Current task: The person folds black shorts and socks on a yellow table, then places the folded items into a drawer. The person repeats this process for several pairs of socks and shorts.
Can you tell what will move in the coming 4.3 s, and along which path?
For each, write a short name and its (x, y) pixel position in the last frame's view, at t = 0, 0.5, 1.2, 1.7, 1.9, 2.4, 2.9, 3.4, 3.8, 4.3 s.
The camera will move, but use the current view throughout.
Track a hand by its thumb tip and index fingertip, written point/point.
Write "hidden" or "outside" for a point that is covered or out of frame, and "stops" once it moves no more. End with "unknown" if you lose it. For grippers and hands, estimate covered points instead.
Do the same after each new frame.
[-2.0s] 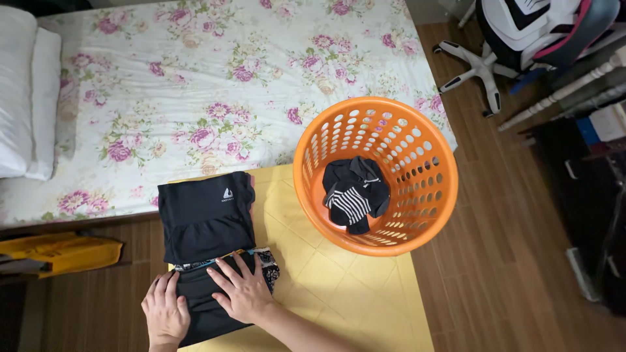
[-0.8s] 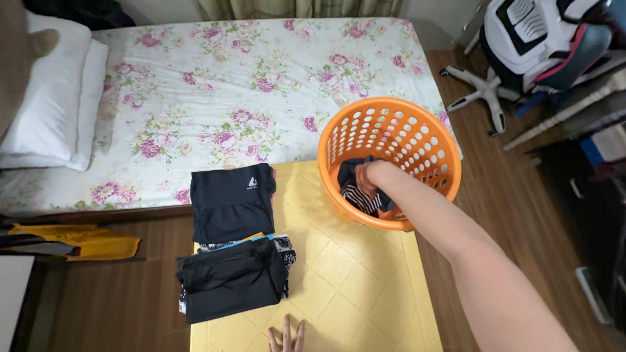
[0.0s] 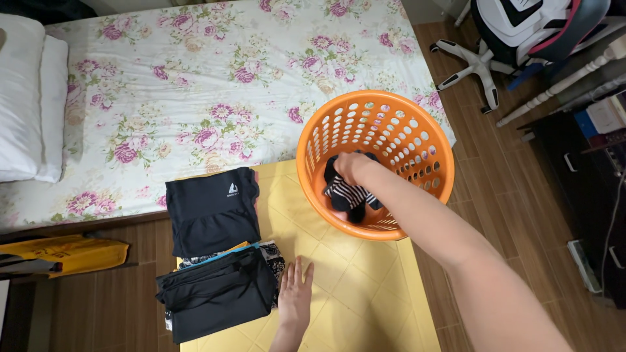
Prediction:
black sock with white stripes: (346, 194) (345, 184) (364, 274) (320, 271) stops
black sock with white stripes: (364, 194) (360, 184) (385, 295) (369, 299) (359, 282) (345, 248) stops
dark gray sock with white stripes: hidden hidden (349, 198) (349, 198) (349, 198) (349, 198) (344, 190) (337, 170) (361, 216) (338, 313)
left hand: (299, 289)/(310, 261) (297, 289)/(309, 261) (303, 294)/(310, 259) (301, 294)/(306, 259) (300, 291)/(307, 259) (304, 296)/(307, 261) (301, 304)/(306, 267) stops
right hand: (351, 178)/(344, 174) (383, 183)/(372, 170) (372, 291)/(375, 276) (377, 306)/(370, 286) (384, 303)/(370, 279) (391, 239)/(381, 219) (364, 182)/(358, 176) (348, 171)/(340, 164) (365, 228)/(359, 219) (375, 335)/(360, 311)

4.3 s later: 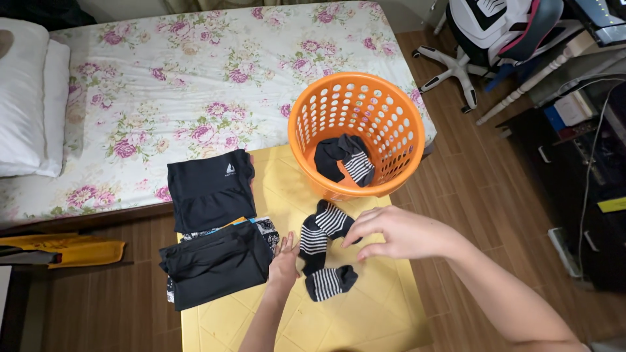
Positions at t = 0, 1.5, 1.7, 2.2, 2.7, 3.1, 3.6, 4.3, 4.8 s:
gray sock with white stripes: (358, 165) (360, 177) (356, 168) (350, 157) (355, 214) (338, 236) stops
plain black sock: (328, 159) (328, 159) (328, 159) (328, 159) (328, 159) (328, 159) (328, 159) (327, 163) (332, 142)
right hand: (358, 263)/(346, 247) (355, 147)/(350, 142) (355, 134)/(354, 136) (369, 164)/(368, 153) (377, 248)/(367, 236) (386, 287)/(356, 236) (350, 164)/(339, 145) (330, 182)/(323, 185) (336, 134)/(328, 128)

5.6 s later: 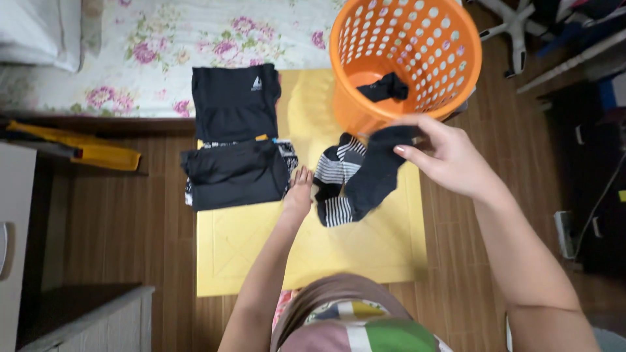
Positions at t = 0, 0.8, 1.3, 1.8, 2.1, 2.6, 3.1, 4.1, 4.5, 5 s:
plain black sock: (378, 170) (335, 211) stops
plain black sock: (383, 89) (383, 89) (372, 98) (368, 62) (398, 79) (370, 189) (354, 195) (351, 196) (351, 180) (351, 180)
left hand: (310, 203)/(309, 172) (309, 206)/(308, 176) (306, 210)/(308, 178) (305, 207)/(308, 176) (307, 207)/(308, 176) (300, 184)/(321, 182) (320, 197)/(324, 197) (300, 195)/(301, 196) (295, 209)/(288, 198) (299, 238)/(302, 232)
right hand: (399, 152)/(396, 127) (392, 87)/(390, 74) (400, 107)/(394, 105) (393, 56)/(388, 53) (431, 64)/(416, 52) (405, 191)/(392, 181) (401, 191)/(385, 182) (400, 191)/(397, 187) (386, 197)/(399, 173) (378, 203)/(375, 197)

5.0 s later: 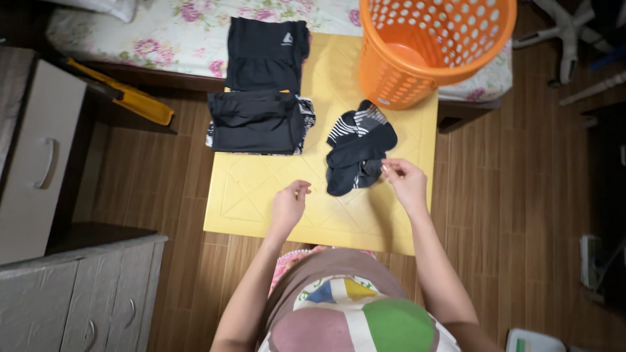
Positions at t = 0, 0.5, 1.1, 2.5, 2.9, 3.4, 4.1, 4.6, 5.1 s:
left hand: (304, 188)/(307, 184) (293, 194)/(295, 192) (233, 156)/(231, 150) (229, 143)/(235, 145) (220, 145)/(214, 148) (222, 151)/(218, 154) (220, 141)/(216, 139) (228, 144)/(227, 147) (226, 151)/(221, 154)
right hand: (386, 168)/(384, 162) (358, 167)/(355, 160) (299, 161)/(295, 142) (259, 119)/(253, 120) (248, 127)/(247, 127) (240, 134)/(242, 134) (257, 120)/(254, 117) (243, 131)/(243, 129) (240, 128)/(241, 125)

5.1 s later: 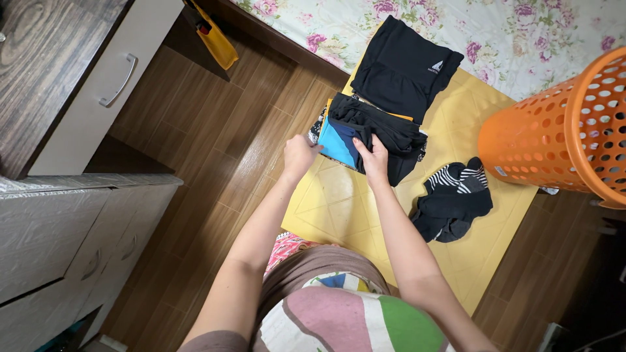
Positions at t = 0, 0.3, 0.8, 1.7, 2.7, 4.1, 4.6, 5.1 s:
stack of folded shorts with plain black pair on top: (373, 140) (373, 140) (372, 139) (373, 140) (358, 154) stops
left hand: (320, 149)/(313, 149) (331, 143)/(327, 143) (321, 151)/(315, 151) (323, 137)/(309, 133) (323, 178)/(307, 161) (321, 145)/(305, 152) (331, 132)/(311, 137) (327, 134)/(315, 131)
right hand: (356, 140)/(355, 135) (342, 151)/(351, 139) (349, 142)/(355, 131) (351, 142)/(357, 132) (345, 144)/(345, 122) (404, 153)/(414, 161) (395, 139)/(389, 153) (394, 147)/(416, 143)

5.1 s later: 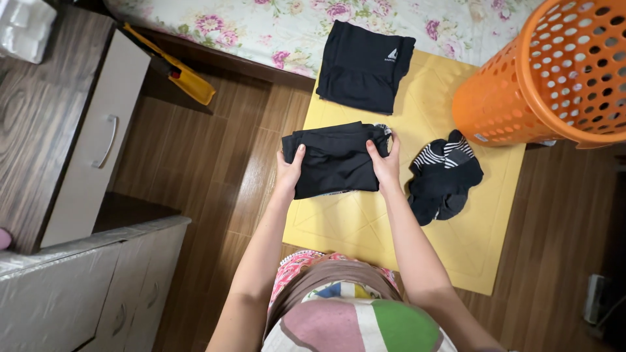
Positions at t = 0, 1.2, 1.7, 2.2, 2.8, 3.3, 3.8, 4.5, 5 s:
stack of folded shorts with plain black pair on top: (335, 160) (294, 268) outside outside outside outside outside outside outside
left hand: (302, 147)/(293, 147) (241, 313)/(248, 291) outside outside outside outside outside outside outside
right hand: (368, 143)/(390, 134) (304, 220)/(302, 208) (195, 312)/(201, 294) outside outside outside outside outside outside

